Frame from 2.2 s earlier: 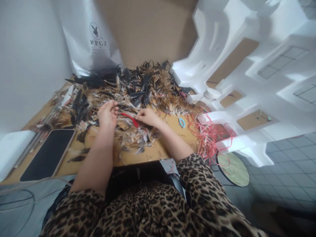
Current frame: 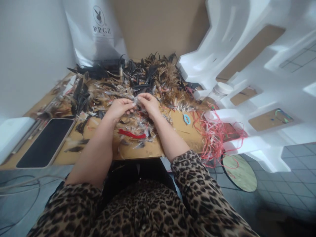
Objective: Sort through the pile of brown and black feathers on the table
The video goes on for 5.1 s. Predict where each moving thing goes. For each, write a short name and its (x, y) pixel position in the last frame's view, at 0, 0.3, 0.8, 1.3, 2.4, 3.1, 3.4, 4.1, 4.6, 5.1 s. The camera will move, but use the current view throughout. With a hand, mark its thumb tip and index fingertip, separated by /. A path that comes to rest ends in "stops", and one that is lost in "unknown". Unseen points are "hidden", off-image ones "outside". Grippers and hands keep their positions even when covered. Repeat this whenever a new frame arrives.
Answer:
small bunch of brown feathers: (136, 101) (135, 101) (135, 106) (130, 96) (117, 92) (130, 94) (129, 96) (128, 92) (129, 94) (131, 95)
left hand: (136, 105)/(135, 106) (134, 106)/(133, 106) (136, 112)/(135, 111) (129, 98)/(128, 98) (119, 94)/(116, 93) (128, 100)/(127, 99) (130, 101)/(128, 101) (129, 101)/(127, 99) (130, 103)/(129, 101) (132, 103)/(130, 102)
right hand: (139, 96)/(139, 96) (140, 98)/(136, 94) (138, 109)/(138, 110) (130, 97)/(135, 99) (124, 110)/(124, 110) (136, 93)/(138, 94) (133, 95)/(135, 96) (134, 94)/(135, 94) (130, 96)/(131, 96) (131, 96)/(133, 98)

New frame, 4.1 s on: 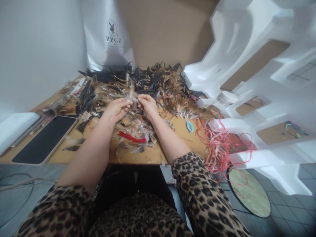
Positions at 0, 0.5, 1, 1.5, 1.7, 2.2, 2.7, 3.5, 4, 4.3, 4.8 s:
small bunch of brown feathers: (132, 95) (133, 97) (135, 98) (130, 93) (124, 91) (127, 93) (133, 99) (135, 95) (133, 96) (126, 93) (129, 93)
left hand: (132, 103)/(130, 102) (133, 105)/(132, 103) (135, 105)/(134, 105) (130, 101)/(129, 102) (126, 98)/(124, 99) (129, 101)/(128, 101) (134, 106)/(133, 107) (135, 103)/(134, 103) (133, 102)/(132, 103) (128, 98)/(126, 99) (130, 101)/(129, 101)
right hand: (138, 97)/(139, 98) (134, 99)/(135, 99) (135, 98)/(137, 101) (133, 103)/(134, 104) (133, 114)/(131, 111) (139, 105)/(136, 104) (141, 102)/(138, 101) (135, 98)/(138, 101) (137, 98)/(138, 100) (137, 110)/(139, 111) (141, 101)/(142, 103)

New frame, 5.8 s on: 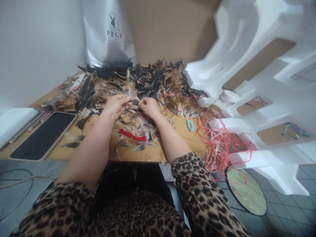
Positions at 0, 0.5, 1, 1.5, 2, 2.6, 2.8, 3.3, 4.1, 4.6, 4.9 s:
small bunch of brown feathers: (130, 91) (128, 89) (132, 93) (132, 93) (134, 94) (135, 94) (128, 89) (130, 91) (134, 94) stops
right hand: (140, 104)/(140, 106) (140, 106)/(139, 107) (138, 97)/(138, 99) (133, 99)/(133, 102) (137, 96)/(138, 98) (137, 97)/(136, 99) (139, 102)/(140, 103) (145, 96)/(145, 99) (138, 95)/(140, 100) (135, 100)/(138, 101) (136, 99)/(139, 101)

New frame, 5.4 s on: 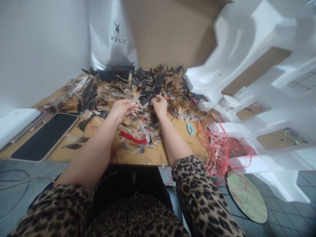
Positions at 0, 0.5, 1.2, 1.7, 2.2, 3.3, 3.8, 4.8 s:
small bunch of brown feathers: (136, 97) (125, 90) (136, 98) (138, 99) (138, 98) (135, 97) stops
left hand: (136, 103)/(135, 104) (127, 96)/(125, 98) (138, 104)/(137, 105) (138, 106)/(137, 106) (138, 105)/(138, 107) (136, 104)/(137, 103) (136, 104)/(136, 104) (138, 104)/(138, 104)
right hand: (151, 99)/(153, 96) (135, 111)/(135, 111) (138, 101)/(140, 103) (138, 100)/(141, 103) (147, 95)/(147, 98) (141, 97)/(143, 100) (140, 97)/(141, 100) (137, 99)/(139, 101)

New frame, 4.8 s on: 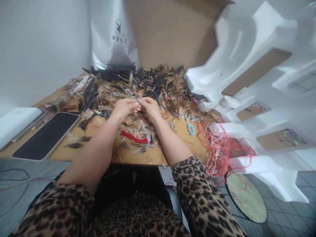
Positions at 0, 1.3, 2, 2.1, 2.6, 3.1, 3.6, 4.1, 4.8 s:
small bunch of brown feathers: (137, 98) (125, 91) (129, 90) (129, 90) (133, 95) (135, 96) (132, 92) (136, 96) (137, 101)
left hand: (140, 104)/(139, 104) (129, 95)/(128, 97) (132, 98)/(131, 99) (132, 98)/(130, 99) (133, 102)/(134, 102) (135, 105)/(136, 103) (133, 100)/(131, 98) (135, 103)/(133, 102) (137, 108)/(135, 107)
right hand: (138, 99)/(140, 101) (134, 112)/(134, 112) (145, 96)/(146, 97) (145, 96)/(146, 98) (144, 101)/(140, 102) (144, 101)/(140, 100) (143, 100)/(139, 99) (139, 106)/(139, 107) (139, 106)/(139, 108)

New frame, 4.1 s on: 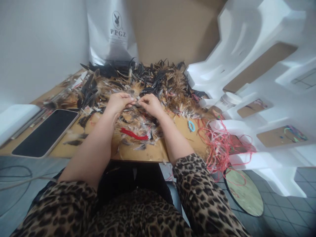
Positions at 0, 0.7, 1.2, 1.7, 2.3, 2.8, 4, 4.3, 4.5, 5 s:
small bunch of brown feathers: (136, 92) (137, 98) (137, 98) (128, 88) (136, 99) (133, 89) (139, 95) (140, 95) (133, 87) (134, 91)
left hand: (135, 100)/(133, 99) (137, 104)/(135, 103) (139, 106)/(136, 104) (129, 96)/(126, 94) (138, 106)/(136, 104) (133, 97)/(130, 94) (140, 103)/(139, 103) (140, 103)/(139, 103) (134, 97)/(134, 99) (134, 100)/(132, 100)
right hand: (139, 103)/(139, 103) (139, 103)/(139, 105) (138, 102)/(138, 104) (142, 99)/(141, 100) (138, 106)/(139, 108) (142, 94)/(144, 97) (139, 98)/(140, 99) (138, 98)/(140, 100) (139, 99)/(139, 100) (142, 115)/(139, 115)

